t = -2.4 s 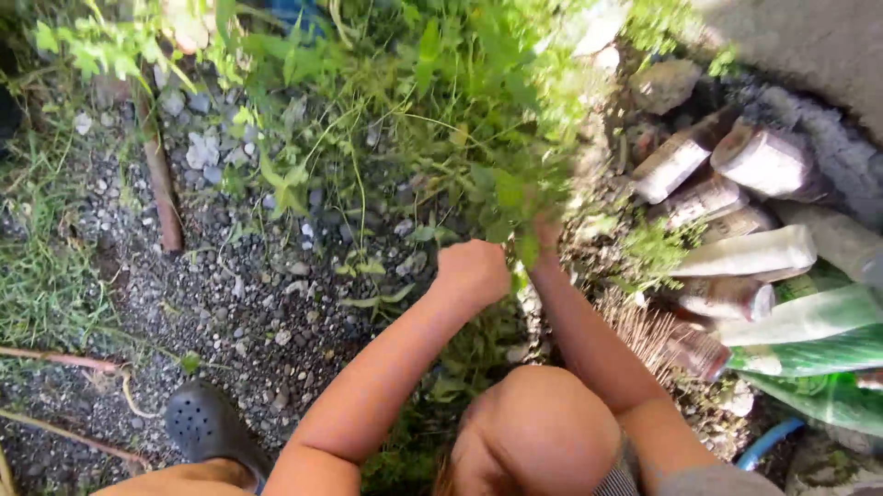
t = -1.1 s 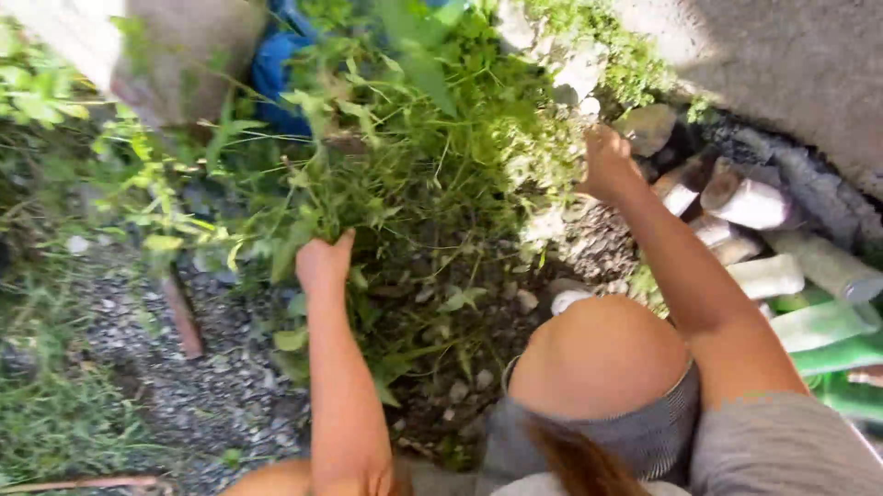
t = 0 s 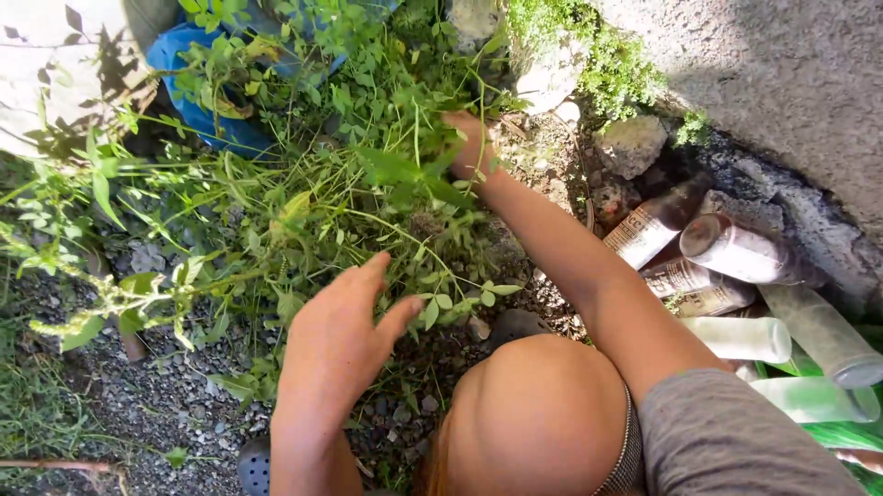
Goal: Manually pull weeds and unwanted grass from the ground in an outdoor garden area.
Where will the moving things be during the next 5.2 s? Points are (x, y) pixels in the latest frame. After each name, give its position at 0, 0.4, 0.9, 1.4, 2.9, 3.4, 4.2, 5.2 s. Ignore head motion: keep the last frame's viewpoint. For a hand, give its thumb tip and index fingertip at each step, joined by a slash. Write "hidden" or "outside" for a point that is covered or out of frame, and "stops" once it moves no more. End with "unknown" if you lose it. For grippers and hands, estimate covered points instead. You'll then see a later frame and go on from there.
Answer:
bunch of green weeds: (366, 255) (342, 264) (362, 266) (331, 249) (312, 267) (312, 267) (312, 267) (236, 340)
left hand: (412, 299)/(381, 254) (469, 198)/(431, 140) (358, 172)/(353, 171) (379, 194)/(365, 179) (430, 120)/(429, 110) (355, 142)/(355, 133) (335, 168)/(328, 169) (315, 229)/(303, 209)
right hand: (435, 140)/(432, 137) (399, 221)/(389, 212) (449, 238)/(424, 231) (401, 171)/(384, 143) (475, 153)/(472, 138) (416, 154)/(415, 110) (421, 99)/(420, 97) (311, 207)/(279, 176)

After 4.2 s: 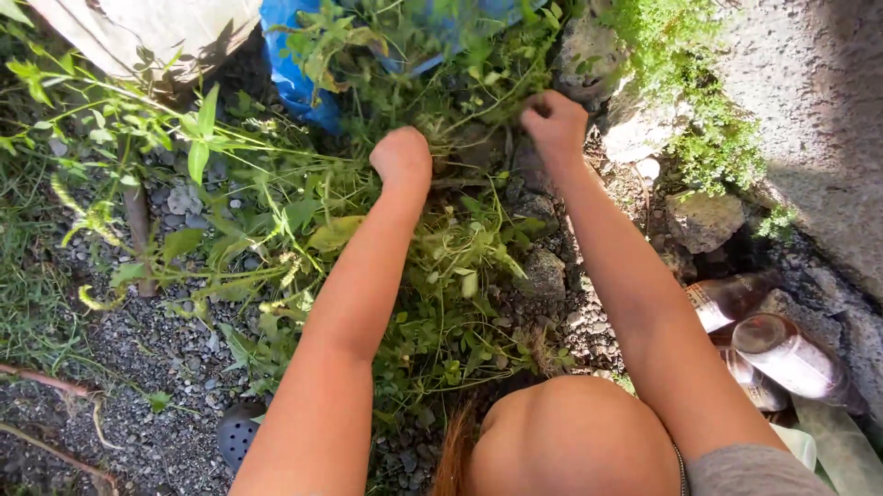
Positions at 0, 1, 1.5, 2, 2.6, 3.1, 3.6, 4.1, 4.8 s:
bunch of green weeds: (428, 282) (328, 333) (372, 297) (373, 304) (388, 341) (393, 337) (376, 341) (390, 363) (345, 438)
left hand: (408, 156)/(400, 155) (389, 218)/(382, 194) (376, 136)/(370, 167) (395, 193)/(402, 223) (405, 134)/(399, 146) (403, 162)/(403, 170) (433, 294)/(430, 304) (396, 374)/(392, 372) (424, 240)/(410, 236)
right hand: (522, 112)/(522, 110) (380, 191)/(358, 152) (392, 165)/(390, 154) (424, 223)/(414, 214) (447, 241)/(405, 210) (462, 252)/(432, 230) (480, 283)/(450, 274) (484, 226)/(474, 187) (437, 316)/(436, 310)

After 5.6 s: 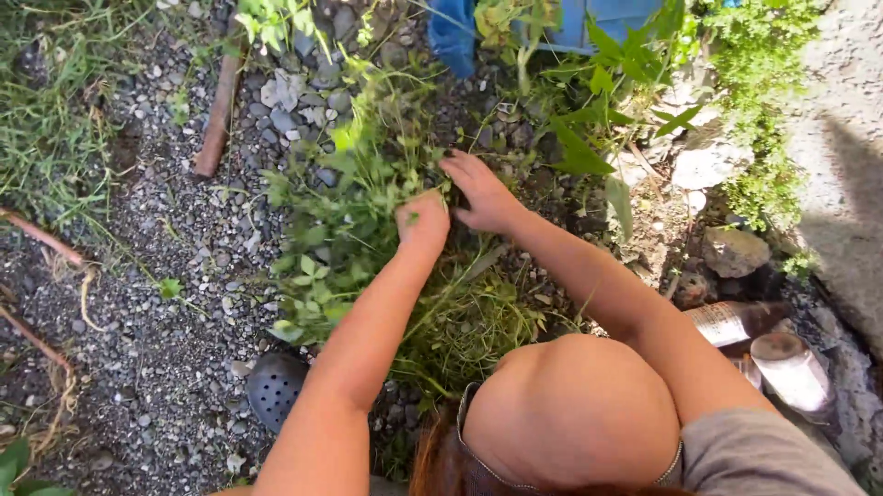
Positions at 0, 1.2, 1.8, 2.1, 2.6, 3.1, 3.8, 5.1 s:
bunch of green weeds: (407, 282) (368, 295) (377, 301) (383, 314) (410, 321) (408, 334) (387, 328) (402, 375)
left hand: (438, 213)/(429, 205) (403, 268)/(377, 254) (348, 174)/(333, 169) (421, 172)/(374, 161) (406, 180)/(398, 184) (429, 291)/(441, 282) (508, 193)/(492, 202) (422, 364)/(402, 328)
right hand: (457, 209)/(444, 163) (416, 141)/(390, 85) (410, 182)/(415, 183) (451, 301)/(441, 285) (458, 269)/(456, 256) (468, 239)/(472, 207) (459, 310)/(442, 278) (468, 318)/(440, 291)

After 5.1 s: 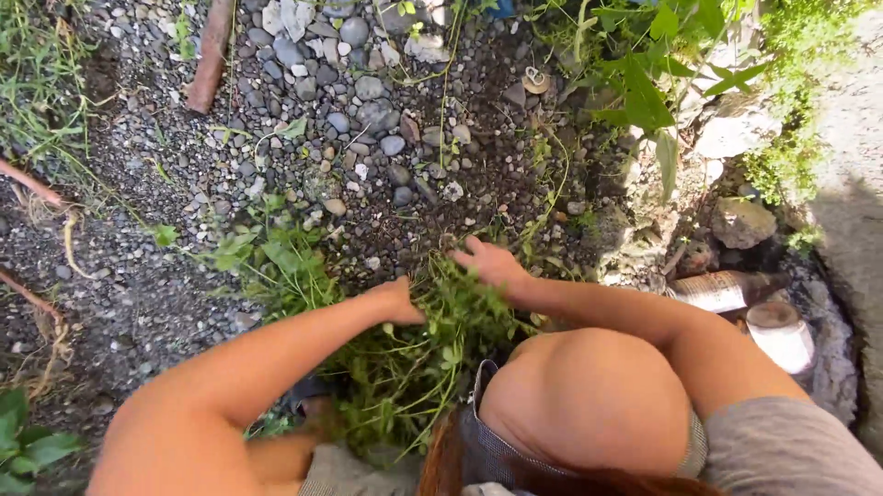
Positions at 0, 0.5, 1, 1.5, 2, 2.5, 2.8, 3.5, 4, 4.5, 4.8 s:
bunch of green weeds: (407, 331) (393, 311) outside outside outside (362, 490) outside outside outside outside outside
left hand: (426, 319)/(404, 282) (408, 299)/(404, 286) outside/(393, 474) outside outside (334, 468)/(344, 475) outside outside outside outside outside
right hand: (477, 277)/(450, 248) (482, 245)/(487, 249) outside/(522, 484) outside outside outside outside outside outside outside outside

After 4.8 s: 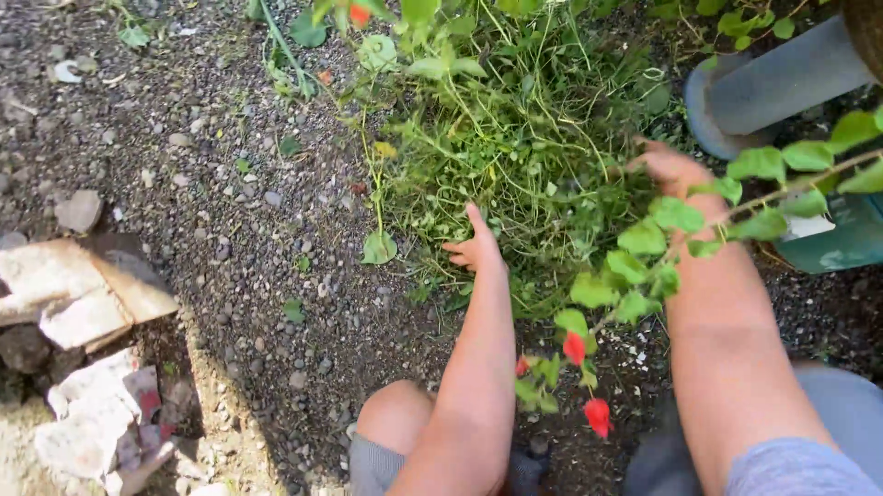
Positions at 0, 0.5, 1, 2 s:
bunch of green weeds: (510, 165) (516, 146) (484, 149) (455, 162)
left hand: (472, 203)/(440, 247) (478, 192)/(446, 226) (456, 182)/(447, 213) (405, 196)/(407, 224)
right hand: (614, 171)/(626, 141) (609, 80)/(602, 82) (554, 101)/(538, 106) (486, 46)/(512, 10)

